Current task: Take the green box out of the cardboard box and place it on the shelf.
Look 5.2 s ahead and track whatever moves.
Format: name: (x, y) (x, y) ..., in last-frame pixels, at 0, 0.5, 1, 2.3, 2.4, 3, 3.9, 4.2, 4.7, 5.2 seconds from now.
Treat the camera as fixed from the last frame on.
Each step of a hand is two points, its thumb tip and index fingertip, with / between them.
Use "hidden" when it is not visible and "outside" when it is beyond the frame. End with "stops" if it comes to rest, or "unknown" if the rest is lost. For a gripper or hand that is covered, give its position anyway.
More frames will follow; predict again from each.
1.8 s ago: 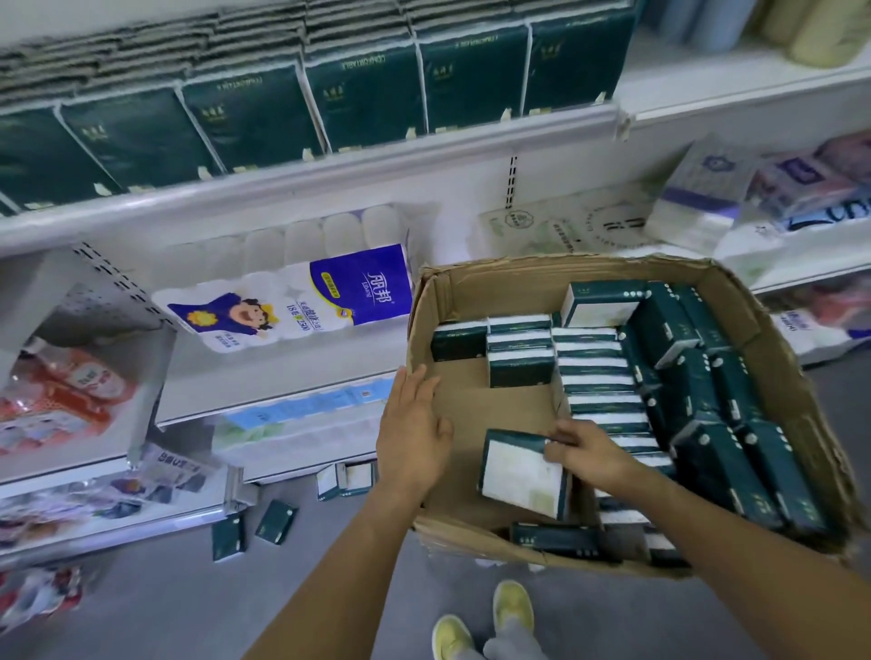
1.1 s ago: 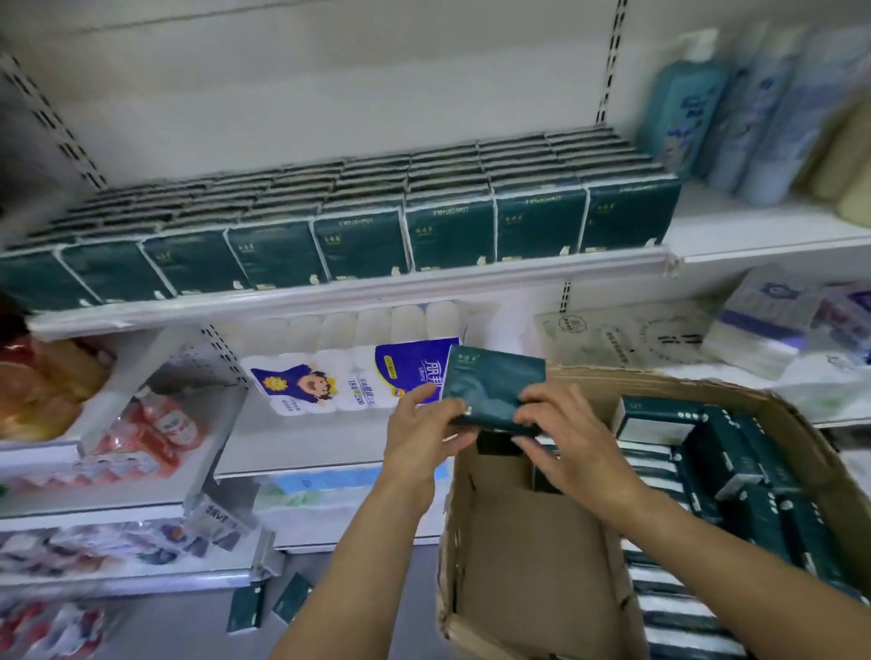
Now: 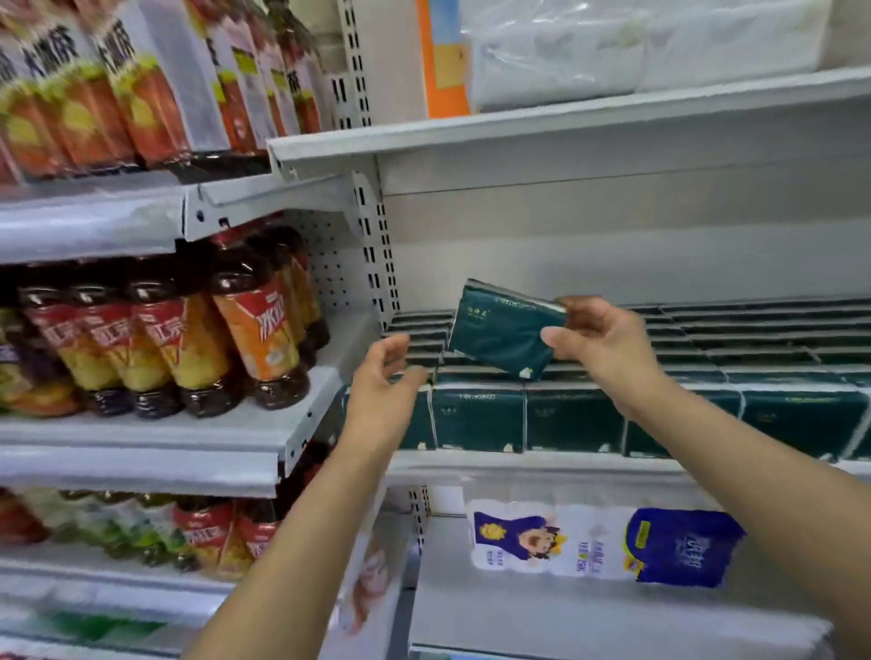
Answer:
dark green tissue pack: (505, 329) (425, 283) (417, 293) stops
dark green tissue pack: hidden hidden hidden hidden hidden outside outside outside outside (735, 429)
left hand: (420, 368)/(412, 339) (385, 301)/(381, 284) (397, 311)/(402, 290) (687, 578)/(691, 549) (767, 635)/(755, 598) outside outside outside outside (608, 402)/(593, 376)
right hand: (543, 332)/(553, 305) (448, 279)/(452, 259) (439, 286)/(443, 270) (804, 547)/(792, 543) outside/(868, 619) outside outside outside outside (751, 417)/(744, 407)

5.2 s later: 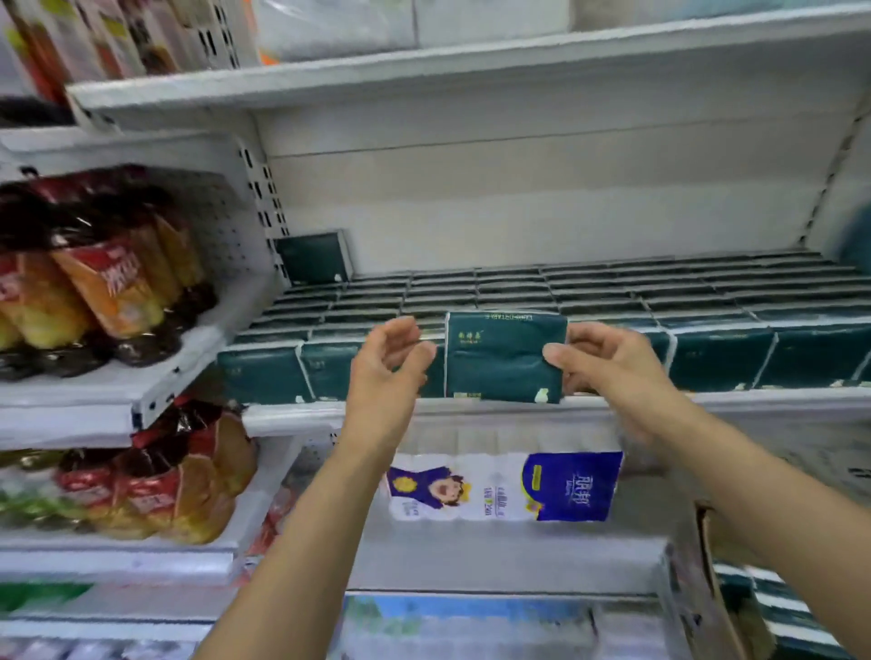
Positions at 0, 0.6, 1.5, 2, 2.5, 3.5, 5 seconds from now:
dark green tissue pack: (312, 259) (322, 257) (290, 254) (308, 256) stops
dark green tissue pack: (505, 357) (385, 252) (368, 248) stops
dark green tissue pack: (800, 643) (800, 643) (800, 643) (800, 643) (800, 643) (777, 651) (713, 494)
left hand: (427, 344)/(418, 321) (309, 251)/(304, 225) (342, 244)/(338, 214) (596, 315)/(611, 296) (770, 543)/(751, 511) (707, 612)/(700, 545) (619, 425)/(637, 405)
right hand: (547, 352)/(548, 345) (397, 243)/(406, 235) (411, 247)/(420, 240) (647, 310)/(641, 310) outside (805, 653)/(804, 629) (758, 488)/(738, 459)

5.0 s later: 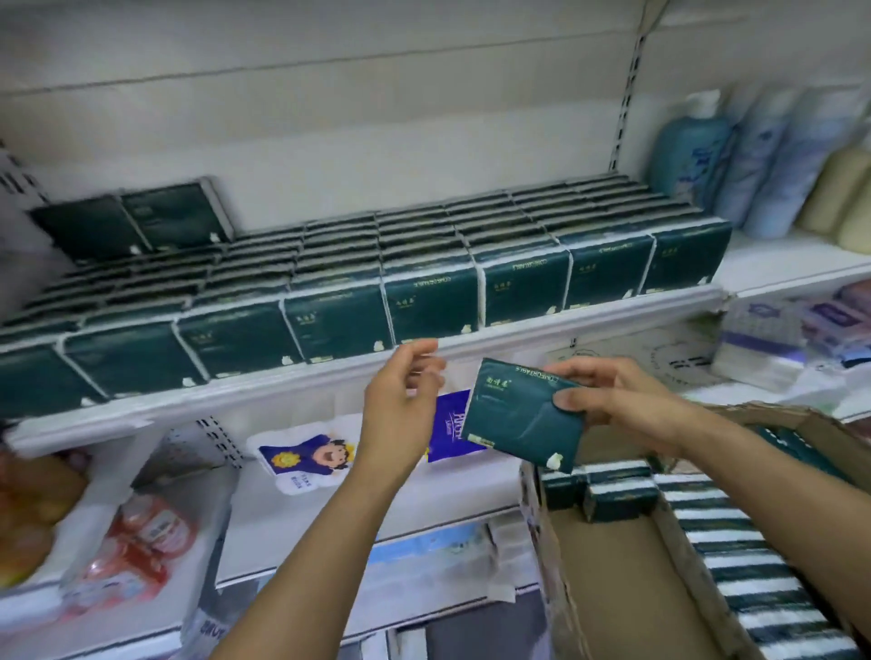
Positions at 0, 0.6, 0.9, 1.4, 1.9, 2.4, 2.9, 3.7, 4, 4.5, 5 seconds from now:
dark green tissue pack: (525, 414) (221, 278) (99, 246) (71, 241) (79, 239) (71, 237) stops
dark green tissue pack: (621, 495) (621, 495) (621, 495) (621, 495) (621, 495) (621, 495) (621, 495) (613, 493) (610, 500) (613, 506) (612, 465)
left hand: (428, 368)/(441, 345) (121, 278)/(137, 256) (21, 257)/(23, 238) (19, 245)/(15, 219) (25, 241)/(16, 213) (71, 232)/(71, 209) (408, 310)/(423, 297) (559, 496)/(547, 431) (550, 498)/(543, 435) (547, 502)/(539, 435) (529, 461)/(521, 419)
right hand: (549, 402)/(538, 379) (239, 258)/(256, 229) (115, 239)/(112, 204) (87, 227)/(79, 201) (89, 224)/(84, 189) (147, 233)/(145, 215) (465, 282)/(455, 272) (632, 498)/(625, 472) (643, 494)/(632, 470) (632, 492)/(633, 491) (639, 453)/(648, 443)

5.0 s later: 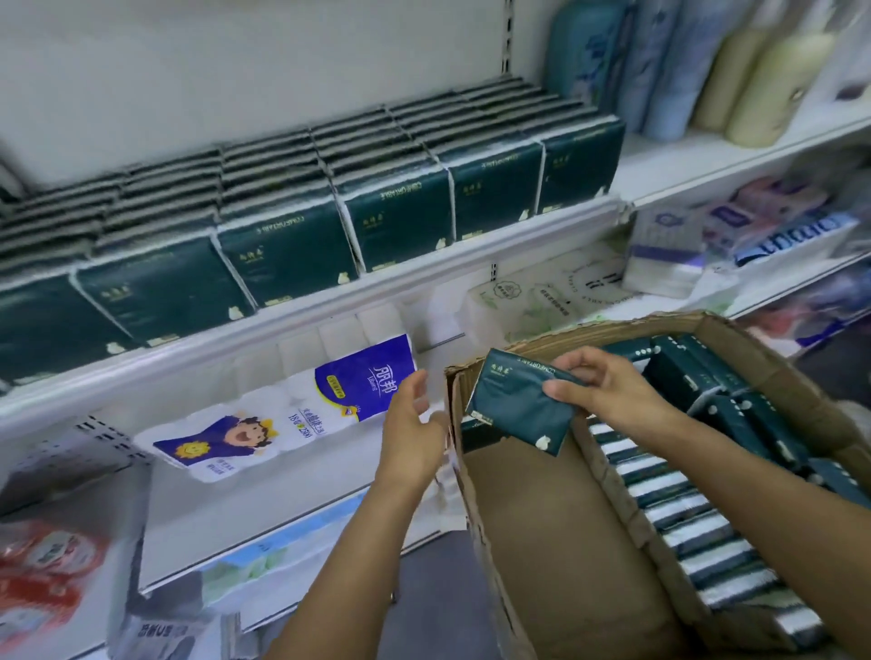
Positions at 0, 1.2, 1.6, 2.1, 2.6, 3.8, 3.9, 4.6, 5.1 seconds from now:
dark green tissue pack: (524, 400) outside outside outside outside hidden hidden hidden hidden
dark green tissue pack: (478, 433) (478, 433) (478, 433) (478, 433) (478, 433) (478, 433) (478, 433) (478, 439) (504, 436)
left hand: (437, 413)/(426, 369) outside outside outside outside (456, 387)/(459, 372) (470, 413)/(462, 387) (459, 430)/(443, 389) (465, 429)/(446, 391)
right hand: (544, 387)/(554, 375) outside outside outside outside (514, 354)/(507, 348) (518, 396)/(512, 388) (494, 436)/(487, 422) (521, 429)/(526, 426)

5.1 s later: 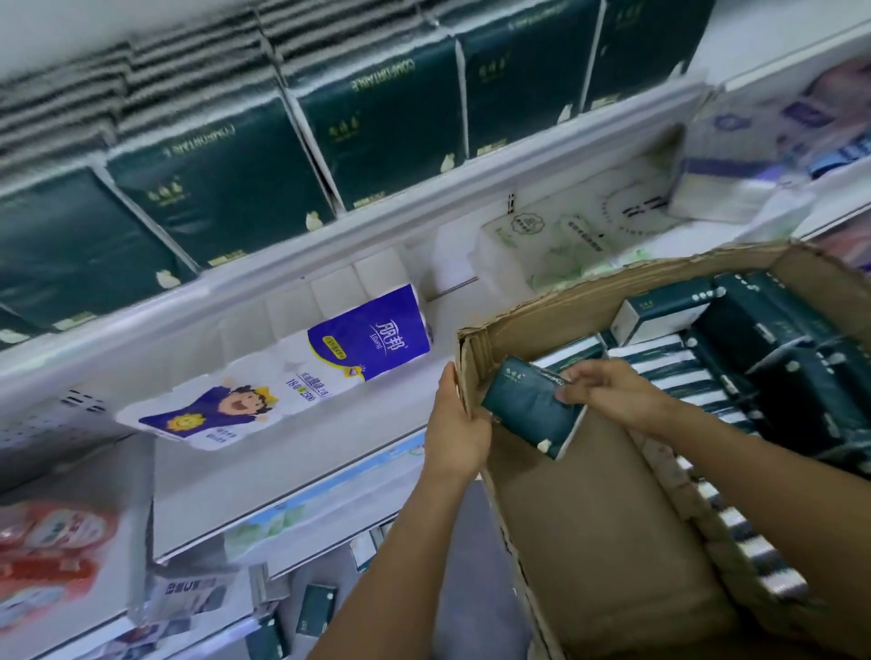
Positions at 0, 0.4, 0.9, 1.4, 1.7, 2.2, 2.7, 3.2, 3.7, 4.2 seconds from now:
dark green tissue pack: (533, 406) (545, 363) (171, 328) outside outside outside outside outside outside outside
left hand: (487, 401)/(462, 355) (435, 360)/(420, 337) outside outside outside outside outside outside (54, 275)/(67, 229) (503, 371)/(475, 335)
right hand: (554, 397)/(560, 394) (575, 330)/(562, 331) (230, 278)/(259, 241) outside outside outside outside outside (225, 248)/(186, 226) (570, 342)/(562, 335)

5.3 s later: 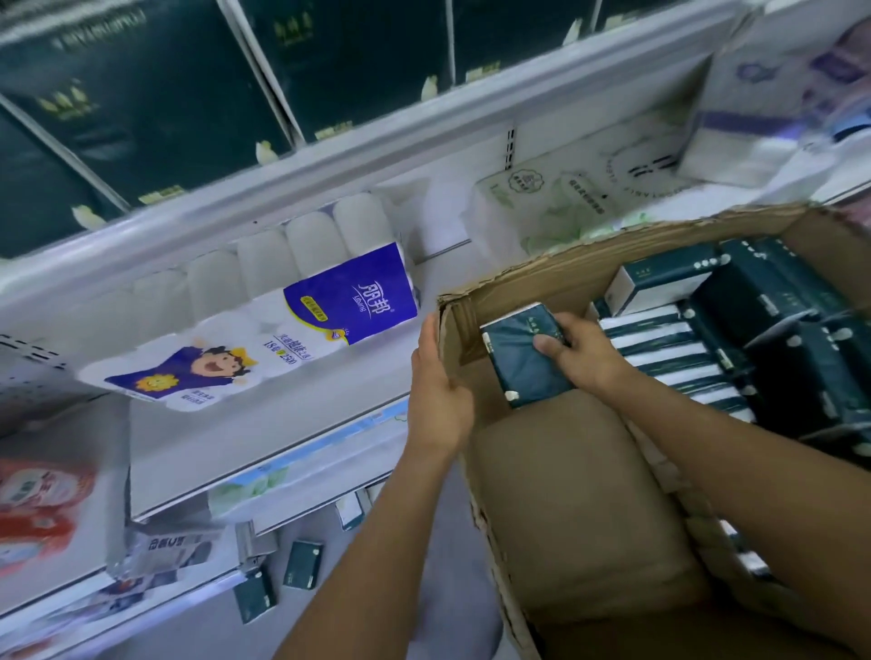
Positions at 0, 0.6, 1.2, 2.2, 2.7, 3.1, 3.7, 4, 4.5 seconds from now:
dark green tissue pack: (527, 354) (493, 342) outside outside outside hidden hidden hidden hidden
left hand: (456, 384)/(430, 314) (401, 317)/(378, 292) outside outside outside unknown
right hand: (534, 336)/(534, 324) (512, 297)/(519, 300) outside outside outside outside outside (389, 277)/(382, 247) (664, 421)/(658, 413)

